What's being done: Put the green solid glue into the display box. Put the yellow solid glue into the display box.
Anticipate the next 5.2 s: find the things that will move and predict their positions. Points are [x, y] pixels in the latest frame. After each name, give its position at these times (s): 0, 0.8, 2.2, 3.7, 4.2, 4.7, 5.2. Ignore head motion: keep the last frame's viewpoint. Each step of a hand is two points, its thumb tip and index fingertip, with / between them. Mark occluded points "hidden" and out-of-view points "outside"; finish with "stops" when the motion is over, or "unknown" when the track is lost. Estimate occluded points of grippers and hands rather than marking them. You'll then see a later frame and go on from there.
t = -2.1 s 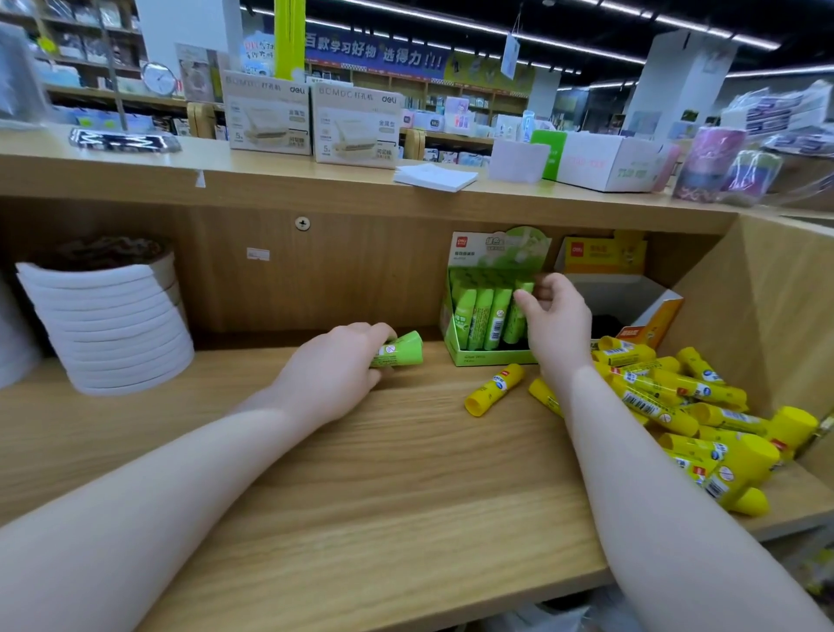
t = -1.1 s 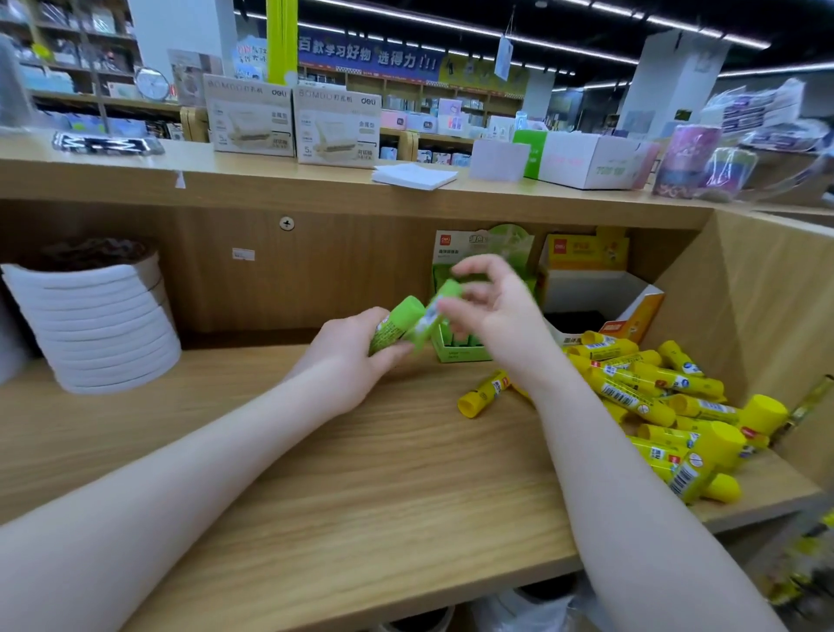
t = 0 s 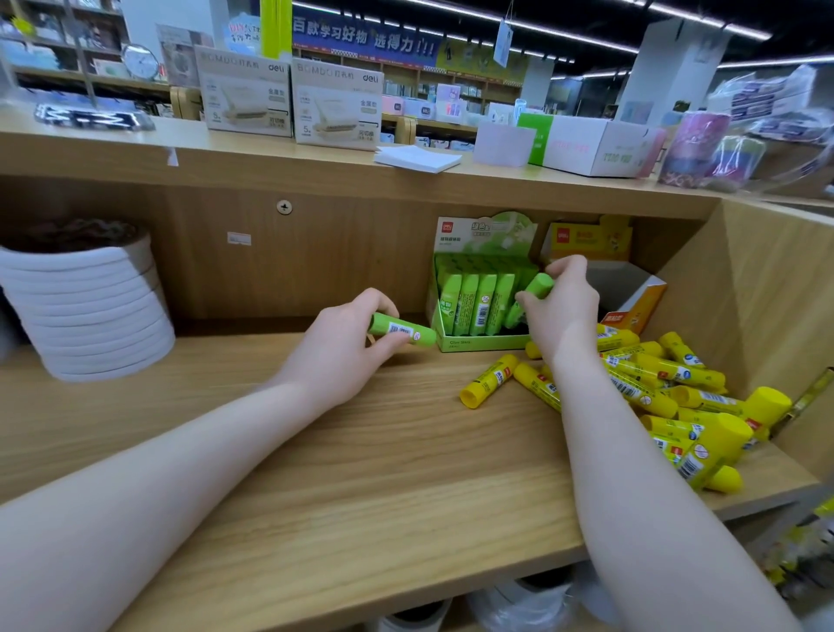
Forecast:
green glue stick: [403, 331] [414, 298] hidden [535, 302] stops
yellow glue stick: hidden hidden hidden [737, 379] [677, 357] [592, 282] [578, 283]
left hand: [410, 328]/[398, 318] [405, 304]/[419, 293] [410, 372]/[403, 356] [674, 483]/[659, 412] [632, 415]/[643, 356] [605, 405]/[594, 340] [546, 393]/[572, 304]
right hand: [526, 288]/[550, 271] [440, 286]/[450, 275] [539, 297]/[544, 277] [718, 367]/[726, 343] [671, 334]/[650, 311] [598, 263]/[598, 251] [564, 269]/[559, 268]

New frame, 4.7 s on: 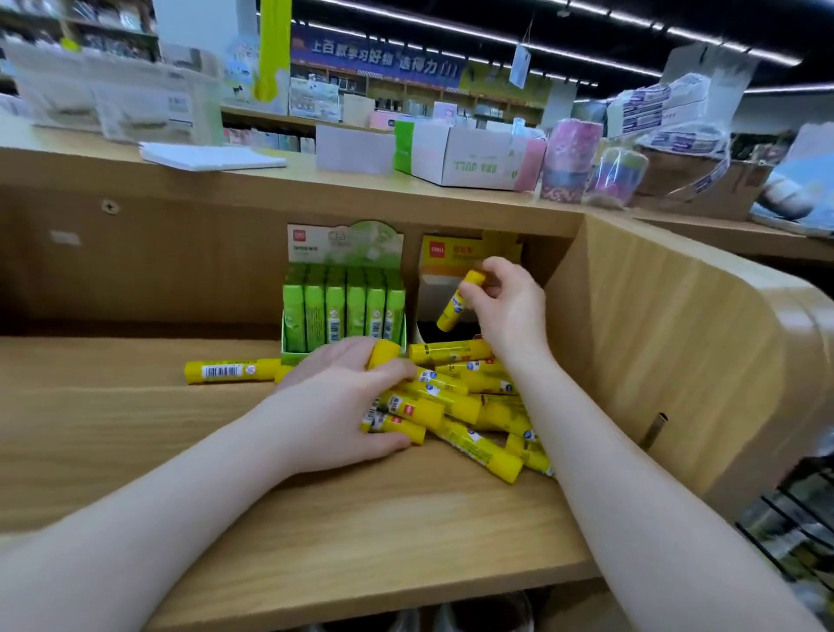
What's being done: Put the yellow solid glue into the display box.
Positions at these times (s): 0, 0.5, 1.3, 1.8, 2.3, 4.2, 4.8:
yellow glue stick: [460, 300] [446, 301] [425, 302] stops
yellow glue stick: [477, 450] [477, 450] [405, 499] [394, 451] [456, 448] stops
left hand: [418, 437]/[426, 364] [363, 419]/[390, 322] [413, 514]/[387, 474] [400, 458]/[391, 410] [398, 466]/[421, 381] [408, 442]/[436, 403] [409, 444]/[437, 402]
right hand: [461, 280]/[468, 267] [440, 285]/[440, 284] [455, 272]/[446, 275] [485, 448]/[483, 439] [442, 417]/[471, 435] [461, 285]/[461, 286] [454, 294]/[429, 271]

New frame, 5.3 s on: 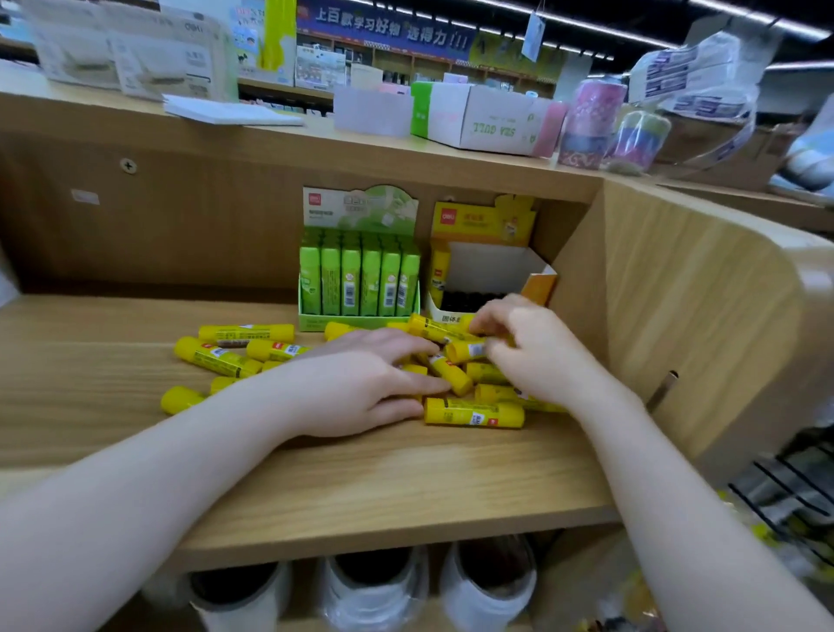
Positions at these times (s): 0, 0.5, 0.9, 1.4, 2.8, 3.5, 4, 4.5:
yellow glue stick: [469, 349] [471, 287] [481, 261] hidden hidden hidden hidden [467, 271]
yellow glue stick: [474, 414] [474, 414] [474, 414] [474, 414] [411, 383] [374, 276] [476, 259] hidden
yellow glue stick: hidden hidden hidden [401, 298] [481, 259] hidden hidden hidden
left hand: [434, 405]/[455, 371] [414, 387]/[460, 386] [443, 424]/[434, 393] [381, 298]/[375, 285] [427, 384]/[410, 373] [377, 294]/[385, 256] [399, 342]/[378, 310] [398, 370]/[395, 348]
right hand: [486, 340]/[464, 333] [479, 295]/[476, 267] [474, 260]/[477, 248] [474, 255]/[474, 257] [496, 245]/[497, 235] [480, 254]/[477, 243] [484, 244]/[498, 234] [501, 253]/[497, 253]

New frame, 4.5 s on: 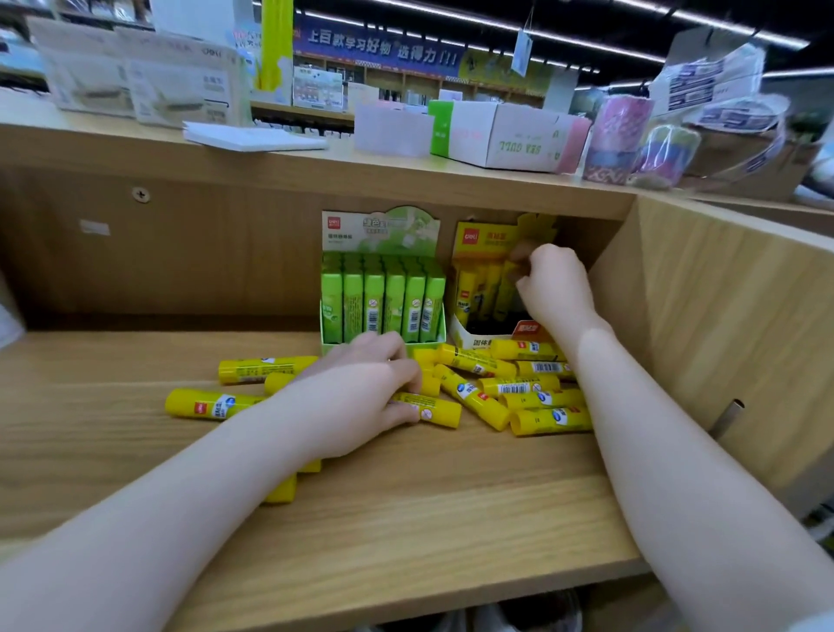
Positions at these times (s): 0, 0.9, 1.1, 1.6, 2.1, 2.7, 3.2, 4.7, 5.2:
yellow glue stick: [422, 383] [417, 312] [472, 258] [527, 288] [518, 287] hidden hidden hidden hidden
yellow glue stick: [427, 409] [427, 409] [427, 409] [411, 397] [407, 391] [422, 342] [453, 283] hidden hidden
yellow glue stick: [472, 396] [472, 396] [472, 396] [472, 396] [472, 396] [472, 396] [472, 396] [465, 375] [451, 303]
left hand: [432, 402]/[425, 377] [411, 315]/[400, 312] [431, 347]/[404, 290] [433, 408]/[430, 375] [411, 394]/[413, 365] [426, 344]/[428, 327] [409, 337]/[399, 292] [445, 372]/[446, 347] [434, 338]/[413, 292]
right hand: [526, 271]/[520, 271] [436, 299]/[434, 294] [486, 259]/[509, 237] [551, 265]/[547, 268] [535, 281]/[537, 280] [464, 268]/[446, 282] [473, 273]/[465, 256] [471, 290]/[465, 293] [439, 307]/[433, 268]

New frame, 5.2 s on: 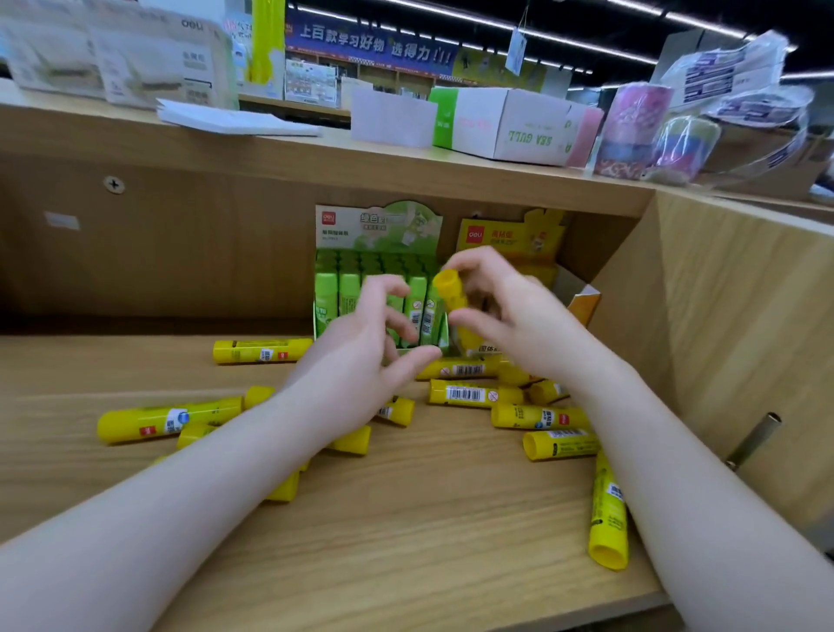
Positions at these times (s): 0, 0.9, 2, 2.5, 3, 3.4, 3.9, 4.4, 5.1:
yellow glue stick: [456, 306] [485, 301] stops
yellow glue stick: [474, 394] [453, 390] [519, 285] [501, 303] stops
yellow glue stick: [456, 369] [456, 369] [456, 369] [446, 377] [440, 309] [546, 277] [535, 294] [517, 300] hidden
yellow glue stick: hidden hidden hidden hidden [374, 388] [379, 387] [385, 387] [387, 388] [348, 383]
left hand: [440, 345]/[417, 294] [427, 386]/[432, 363] [443, 374]/[460, 317] [446, 384]/[436, 359] [422, 316]/[405, 331] [438, 368]/[426, 351] [439, 395]/[421, 360] [430, 401]/[419, 363] [286, 555]/[324, 401]
right hand: [444, 311]/[438, 269] [502, 269]/[493, 264] [518, 263]/[547, 257] [522, 269]/[508, 260] [462, 293]/[454, 287] [545, 237]/[537, 224] [533, 281]/[535, 271] [534, 272]/[530, 266] [370, 371]/[345, 350]

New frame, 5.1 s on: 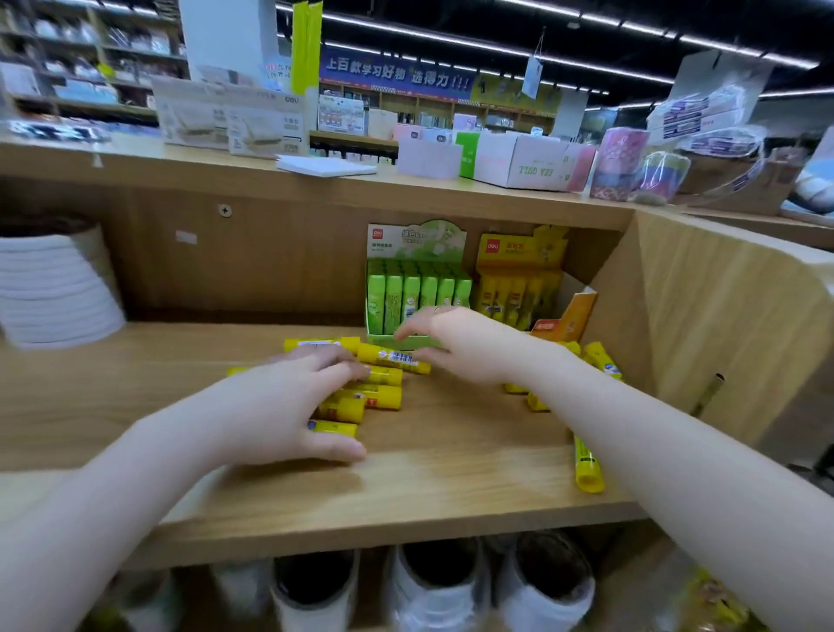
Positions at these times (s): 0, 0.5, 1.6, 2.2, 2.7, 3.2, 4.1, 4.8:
yellow glue stick: [394, 358] [480, 297] [542, 298] hidden hidden [541, 302] stops
yellow glue stick: [332, 429] [332, 429] [418, 398] [448, 341] [539, 283] [561, 247] [550, 304] hidden
yellow glue stick: [374, 396] [374, 396] [374, 396] [374, 396] [374, 396] [459, 362] [452, 362] [445, 366]
left hand: [366, 452]/[380, 367] [396, 439]/[406, 361] [423, 399]/[419, 376] [437, 349]/[424, 335] [476, 370]/[455, 330] [473, 372]/[472, 344] [462, 366]/[471, 341] [447, 382]/[441, 357]
right hand: [412, 348]/[392, 333] [483, 316]/[460, 266] [562, 277]/[554, 284] [501, 297]/[488, 282] [557, 301]/[524, 247] [574, 266]/[568, 257] [566, 285]/[565, 278] [567, 292]/[562, 288]

